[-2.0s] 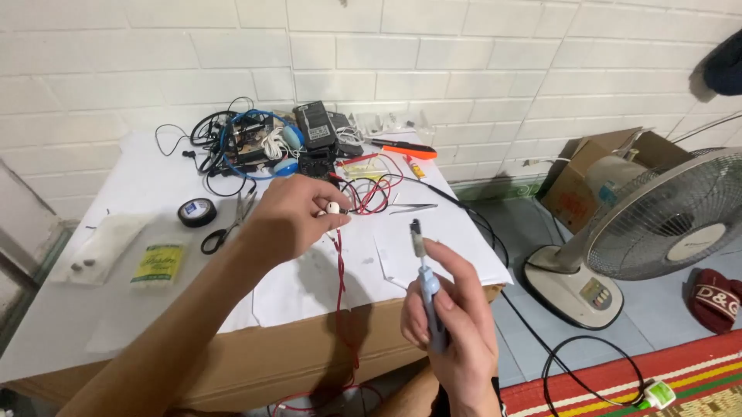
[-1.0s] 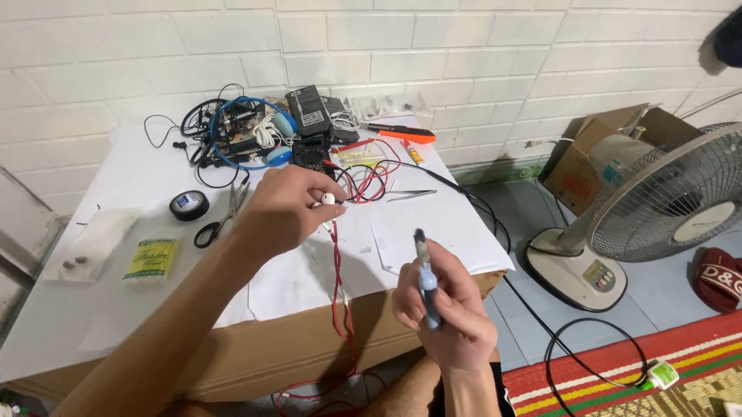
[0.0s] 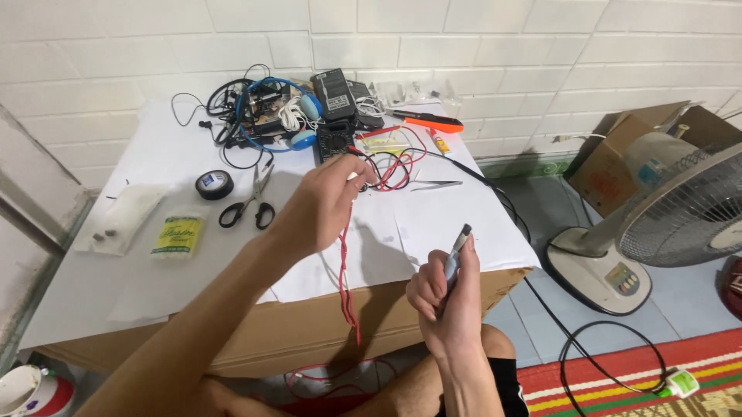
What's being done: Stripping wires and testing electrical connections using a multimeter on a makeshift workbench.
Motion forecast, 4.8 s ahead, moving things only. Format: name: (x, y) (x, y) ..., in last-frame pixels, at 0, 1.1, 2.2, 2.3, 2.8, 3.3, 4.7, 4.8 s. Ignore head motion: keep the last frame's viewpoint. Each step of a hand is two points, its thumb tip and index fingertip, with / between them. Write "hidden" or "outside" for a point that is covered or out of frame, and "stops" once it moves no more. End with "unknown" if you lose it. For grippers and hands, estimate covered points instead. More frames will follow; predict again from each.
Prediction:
red-corded earphones with white earbuds: (344, 246) (360, 242) (318, 210) (315, 198) (332, 221) (313, 225) (318, 226) (323, 229)
light blue utility knife: (453, 264) (473, 203) (426, 182) (408, 188) (396, 218) (402, 221) (447, 249) (447, 249)
left hand: (361, 185)/(369, 179) (409, 114)/(451, 95) (398, 51)/(438, 12) (399, 42)/(426, 13) (395, 73)/(413, 57) (370, 9)/outside (310, 95)/(332, 78) (292, 101)/(309, 85)
right hand: (472, 237)/(447, 292) (445, 211)/(442, 185) (392, 185)/(395, 172) (380, 194)/(379, 183) (368, 224)/(363, 214) (379, 230)/(378, 213) (318, 243)/(309, 238) (332, 244)/(321, 247)

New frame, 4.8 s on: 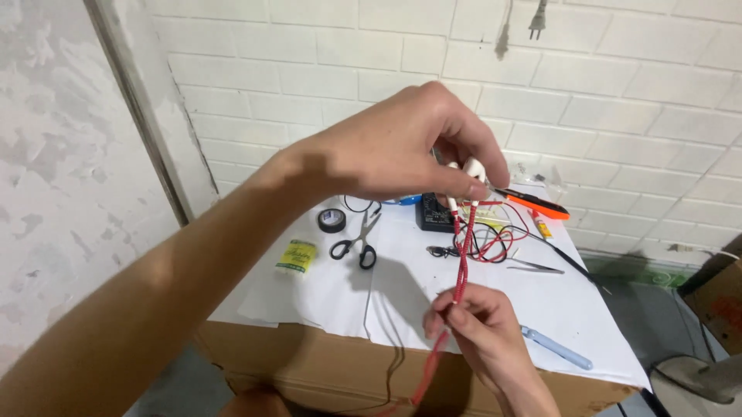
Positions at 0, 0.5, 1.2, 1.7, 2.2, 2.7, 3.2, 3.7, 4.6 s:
red-corded earphones with white earbuds: (458, 295) (452, 335) (432, 326) (429, 330) (435, 332) (440, 343) (444, 343) (417, 356) (418, 351)
left hand: (479, 200)/(494, 192) (408, 237)/(430, 228) (375, 281)/(375, 265) (397, 276)/(381, 245) (404, 334)/(402, 314) (448, 358)/(443, 354) (444, 347)/(444, 334) (422, 361)/(418, 345) (419, 354)/(415, 349)
right hand: (448, 308)/(434, 308) (469, 373)/(456, 365) (456, 342)/(450, 332) (444, 351)/(443, 334) (446, 354)/(452, 331) (460, 379)/(459, 354) (517, 416)/(499, 388) (554, 296)/(530, 268) (420, 390)/(420, 357)

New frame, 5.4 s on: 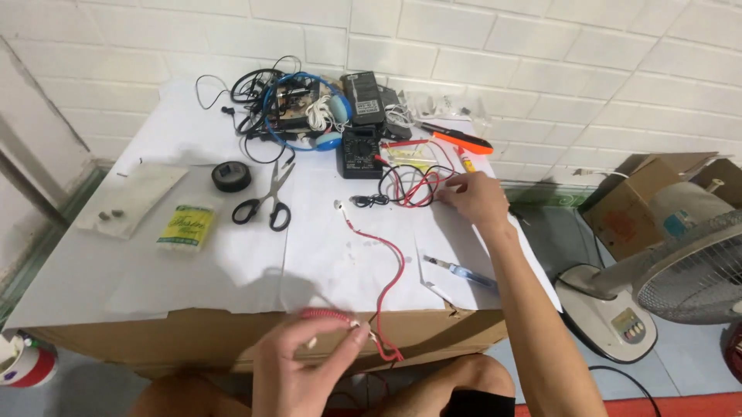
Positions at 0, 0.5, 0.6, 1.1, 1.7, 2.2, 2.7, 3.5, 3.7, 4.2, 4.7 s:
red-corded earphones with white earbuds: (364, 330) (354, 337) (356, 336) (403, 409) outside outside outside outside outside (384, 387) (327, 216)
small white earphone remote cover: hidden hidden hidden (449, 398) outside outside outside outside outside (392, 375) hidden
left hand: (366, 338)/(356, 334) (351, 343)/(348, 328) (354, 342)/(352, 320) (394, 416)/(401, 397) outside outside outside outside outside (381, 416)/(382, 405) (325, 215)/(321, 207)
right hand: (440, 196)/(447, 189) (456, 199)/(459, 189) (459, 200)/(457, 193) (455, 407)/(447, 390) outside outside outside outside outside (408, 406)/(414, 394) (336, 218)/(332, 214)

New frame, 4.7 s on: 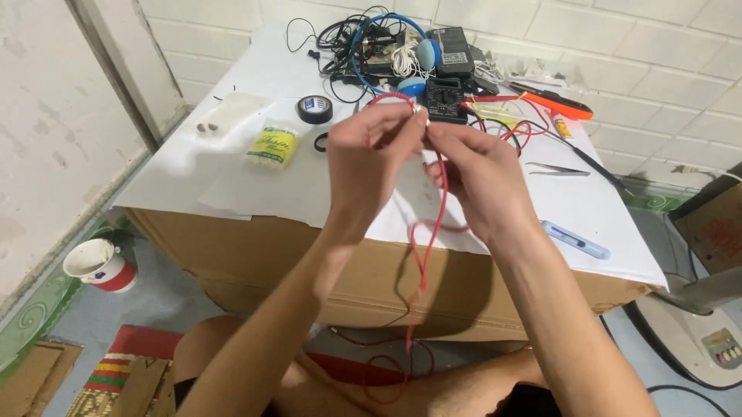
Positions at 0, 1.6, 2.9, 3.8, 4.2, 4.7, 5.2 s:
red-corded earphones with white earbuds: (424, 125) (474, 76) (426, 72) (422, 67) (425, 68) (428, 70) (424, 74)
left hand: (426, 118)/(421, 112) outside (412, 70)/(422, 69) (412, 57)/(417, 53) (416, 60)/(423, 57) (419, 67)/(419, 64) (416, 66)/(413, 66)
right hand: (433, 129)/(425, 131) outside (444, 69)/(440, 66) (437, 69)/(436, 61) (438, 68)/(440, 61) (439, 61)/(437, 61) (439, 80)/(436, 79)

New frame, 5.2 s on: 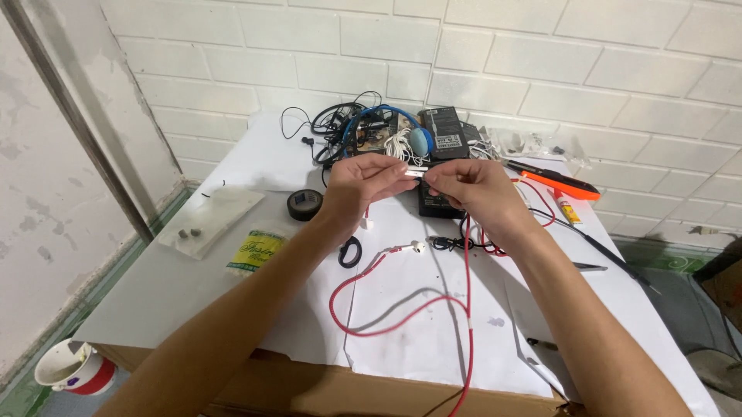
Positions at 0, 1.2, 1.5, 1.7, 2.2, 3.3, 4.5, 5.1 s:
left hand: (406, 168)/(404, 163) (408, 177)/(410, 177) (409, 182)/(410, 180) (412, 186)/(414, 178) (410, 183)/(411, 173) (406, 179)/(418, 169) (413, 188)/(417, 173) (409, 187)/(411, 186)

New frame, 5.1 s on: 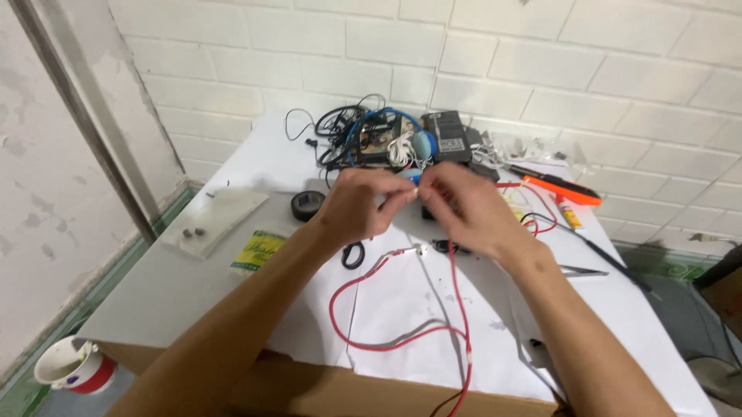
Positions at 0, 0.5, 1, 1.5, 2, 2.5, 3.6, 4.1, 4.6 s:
left hand: (412, 193)/(414, 192) (411, 199)/(422, 200) (408, 190)/(414, 194) (414, 188)/(413, 219) (411, 188)/(405, 229) (412, 181)/(411, 220) (405, 181)/(412, 178) (404, 177)/(408, 172) (407, 173)/(410, 170)
right hand: (424, 197)/(423, 184) (430, 192)/(426, 209) (429, 186)/(424, 208) (431, 188)/(429, 220) (426, 195)/(418, 216) (432, 174)/(416, 211) (430, 192)/(423, 194) (433, 182)/(428, 174) (430, 185)/(423, 177)

